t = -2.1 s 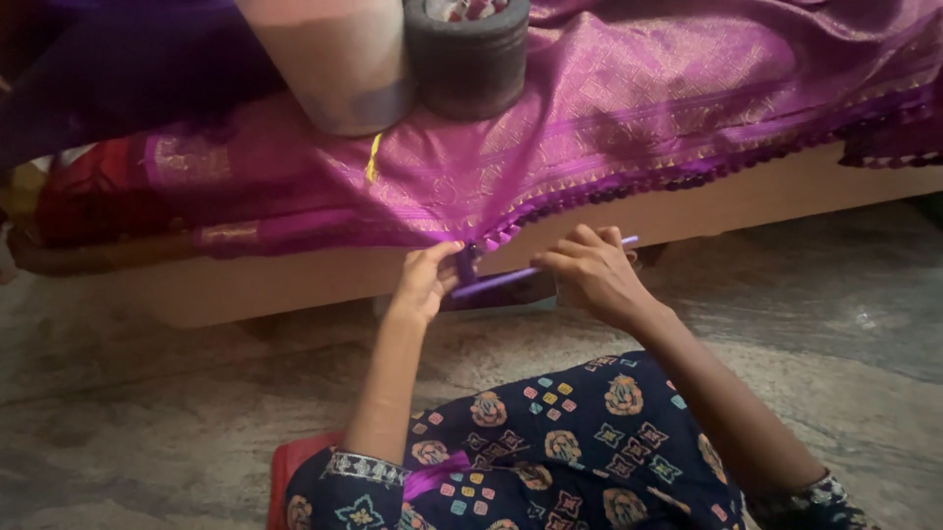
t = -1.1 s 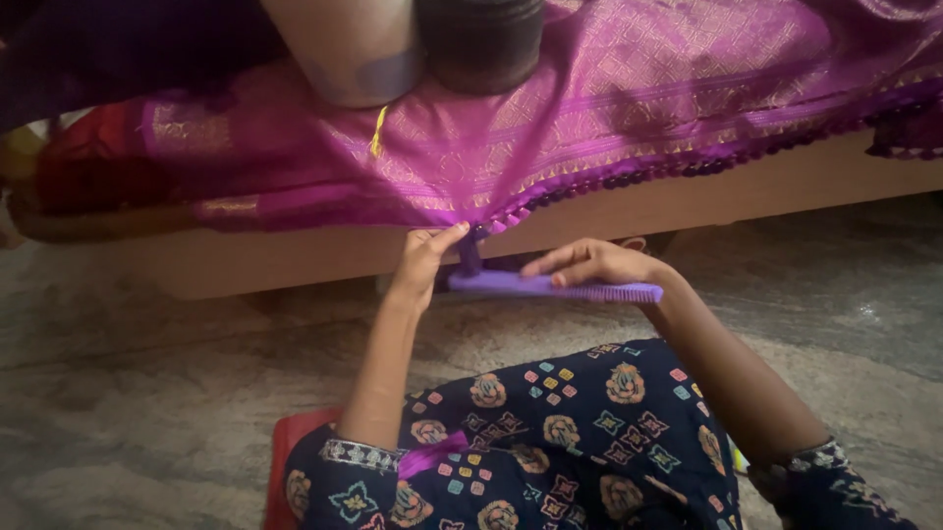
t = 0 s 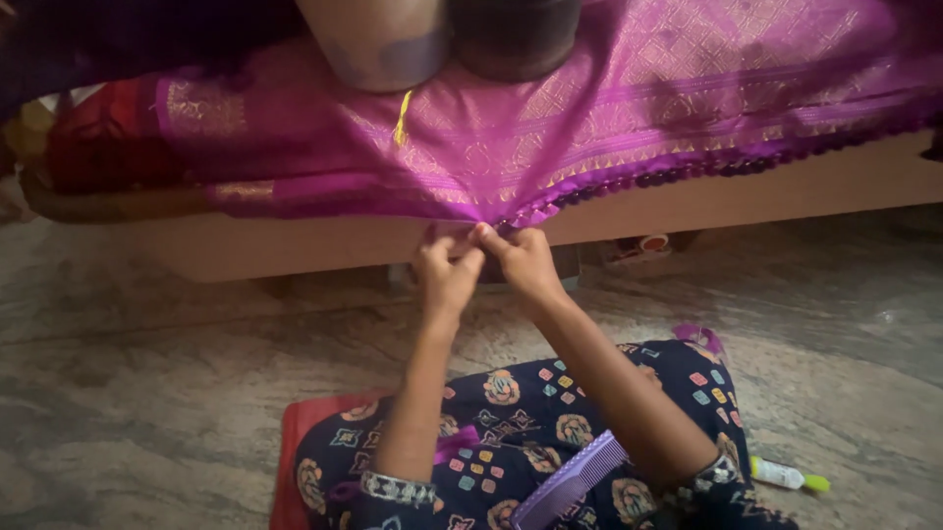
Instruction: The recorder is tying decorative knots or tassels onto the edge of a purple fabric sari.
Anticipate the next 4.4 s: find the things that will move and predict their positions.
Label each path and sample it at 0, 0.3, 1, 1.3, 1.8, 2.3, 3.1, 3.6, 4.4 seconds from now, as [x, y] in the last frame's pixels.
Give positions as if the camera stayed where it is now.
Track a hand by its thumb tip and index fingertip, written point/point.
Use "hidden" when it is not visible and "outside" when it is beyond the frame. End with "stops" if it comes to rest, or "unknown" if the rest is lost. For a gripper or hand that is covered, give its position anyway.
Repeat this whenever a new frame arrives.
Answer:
dark purple thread tassel: [483, 244] [489, 245] [493, 237] [492, 247] [491, 245] [490, 236] [497, 238] [502, 240] [489, 239]
thin gold thread strand: hidden hidden hidden hidden hidden hidden hidden [425, 125] [466, 210]
left hand: [477, 253]/[475, 240] [483, 227]/[490, 237] [490, 232]/[488, 230] [479, 238]/[489, 232] [483, 229]/[491, 238] [487, 231]/[490, 243] [493, 240]/[489, 238] [495, 239]/[495, 236] [479, 240]/[479, 234]
right hand: [481, 229]/[473, 235] [488, 242]/[474, 245] [488, 219]/[482, 220] [490, 231]/[486, 241] [488, 247]/[476, 249] [480, 272]/[480, 262] [420, 160]/[426, 156] [436, 135]/[428, 130] [472, 203]/[469, 203]

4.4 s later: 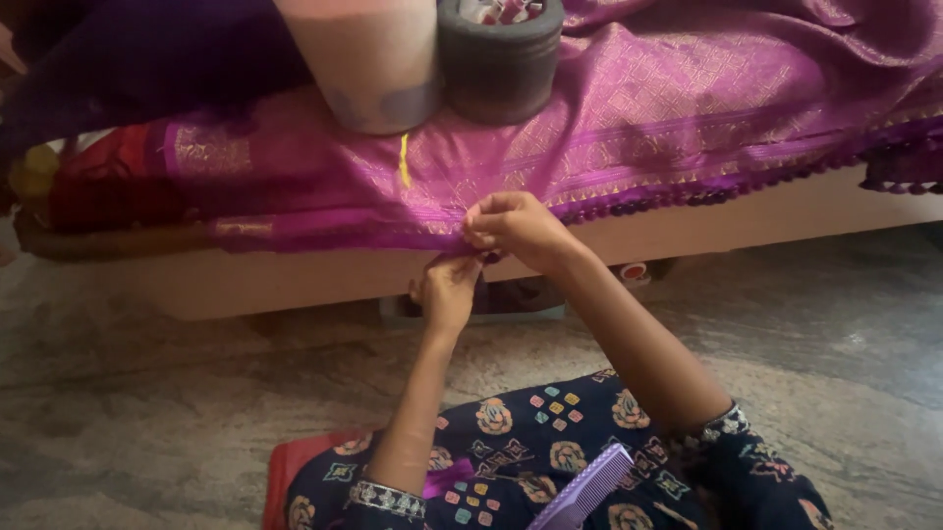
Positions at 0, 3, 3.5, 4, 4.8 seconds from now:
dark purple thread tassel: [488, 259] [473, 273] [474, 275] [467, 274] [467, 292]
left hand: [478, 260]/[477, 254] [467, 271]/[462, 266] [465, 272]/[460, 267] [461, 271]/[458, 267] [464, 278]/[475, 275]
right hand: [472, 224]/[469, 224] [892, 385]/[871, 369] unknown

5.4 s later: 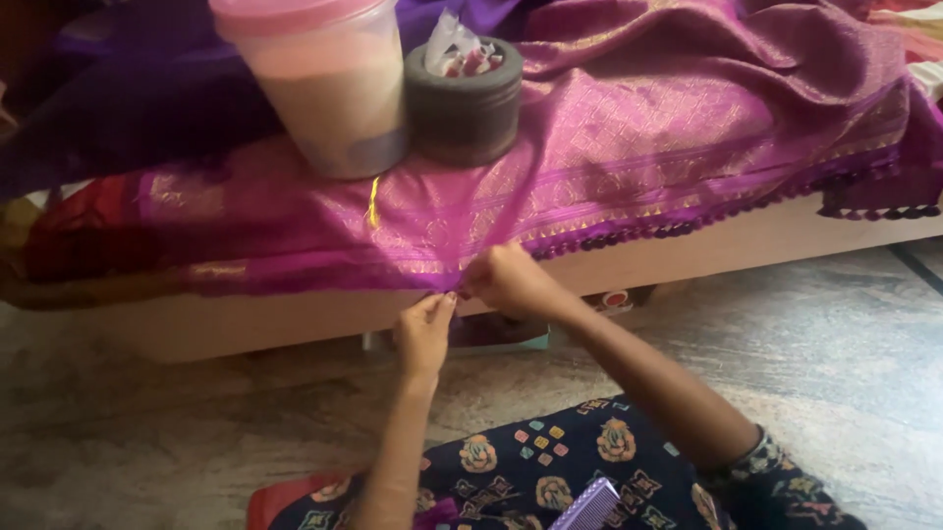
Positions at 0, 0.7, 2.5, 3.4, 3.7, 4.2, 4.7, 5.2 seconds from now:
left hand: [453, 298]/[456, 298] [455, 297]/[453, 302] [450, 298]/[451, 295] [440, 292]/[447, 291] [439, 296]/[445, 294] [444, 297]/[446, 296] [440, 294]/[442, 294] [441, 296]/[438, 291]
right hand: [474, 282]/[465, 283] [410, 286]/[409, 283] unknown

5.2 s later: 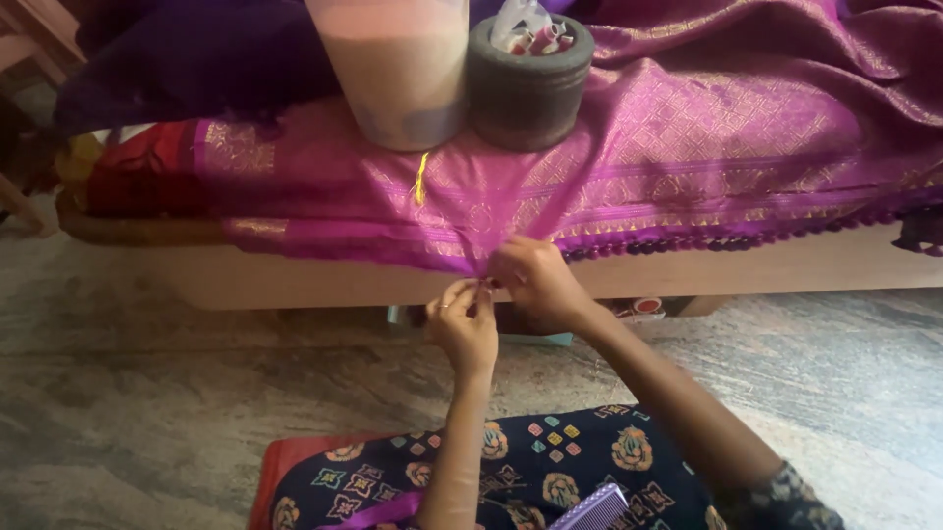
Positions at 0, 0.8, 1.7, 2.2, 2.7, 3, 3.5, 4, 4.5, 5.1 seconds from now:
left hand: [484, 290]/[481, 284] [489, 295]/[491, 295] [497, 295]/[492, 292] [498, 294]/[493, 290] [498, 293]/[492, 289] [499, 292]/[495, 289] [493, 293]/[498, 293] [491, 289]/[487, 283] [488, 291]/[497, 291] [487, 290]/[484, 292]
right hand: [497, 276]/[491, 270] [529, 298]/[509, 288] [524, 295]/[496, 282] [515, 290]/[493, 282] [521, 291]/[495, 280] [528, 299]/[502, 283] [542, 301]/[523, 289] [473, 267]/[467, 264] [500, 293]/[497, 282] [497, 285]/[490, 277]

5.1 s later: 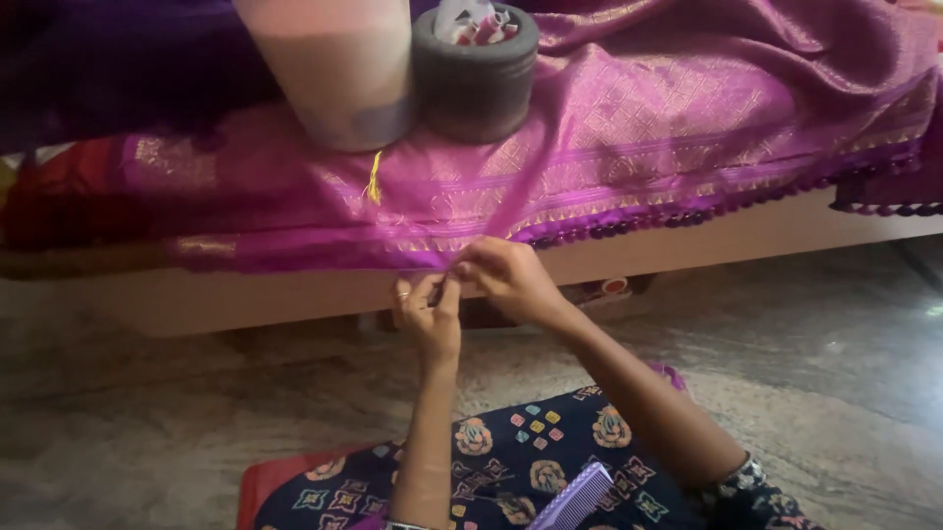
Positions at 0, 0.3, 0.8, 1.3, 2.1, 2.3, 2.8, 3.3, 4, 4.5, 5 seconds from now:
dark purple thread tassel: [457, 278] [468, 278] [461, 275] [465, 274] [462, 275] [460, 275] [476, 267] [465, 277] stops
left hand: [453, 278]/[451, 281] [463, 275]/[463, 276] [460, 273]/[463, 277] [464, 284]/[455, 288] [450, 267]/[448, 264] [448, 268]/[446, 266] [454, 273]/[453, 254] [449, 265]/[448, 264] [457, 269]/[451, 266] [453, 261]/[453, 262] [448, 258]/[440, 262]
right hand: [461, 272]/[453, 264] [481, 273]/[475, 265] [473, 272]/[465, 268] [471, 258]/[468, 259] [486, 263]/[480, 264] [484, 262]/[477, 262] [483, 259]/[475, 258] [485, 266]/[479, 267] [471, 273]/[466, 259] [470, 268]/[469, 260] [485, 264]/[485, 263]

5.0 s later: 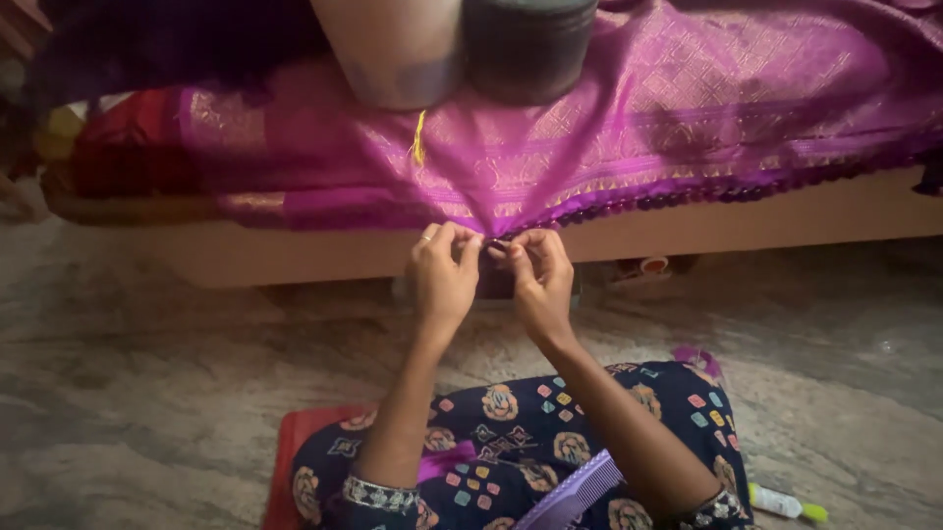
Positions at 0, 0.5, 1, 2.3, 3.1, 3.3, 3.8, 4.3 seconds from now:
left hand: [476, 238]/[469, 242] [489, 241]/[488, 236] [472, 235]/[468, 229] [480, 234]/[479, 232] [478, 235]/[478, 233] [472, 233]/[472, 231] stops
right hand: [514, 245]/[514, 244] [506, 236]/[507, 236] [493, 232]/[489, 228] [495, 243]/[496, 237] [501, 244]/[500, 241] [510, 237]/[511, 231] [503, 240]/[505, 229] [497, 243]/[497, 229]

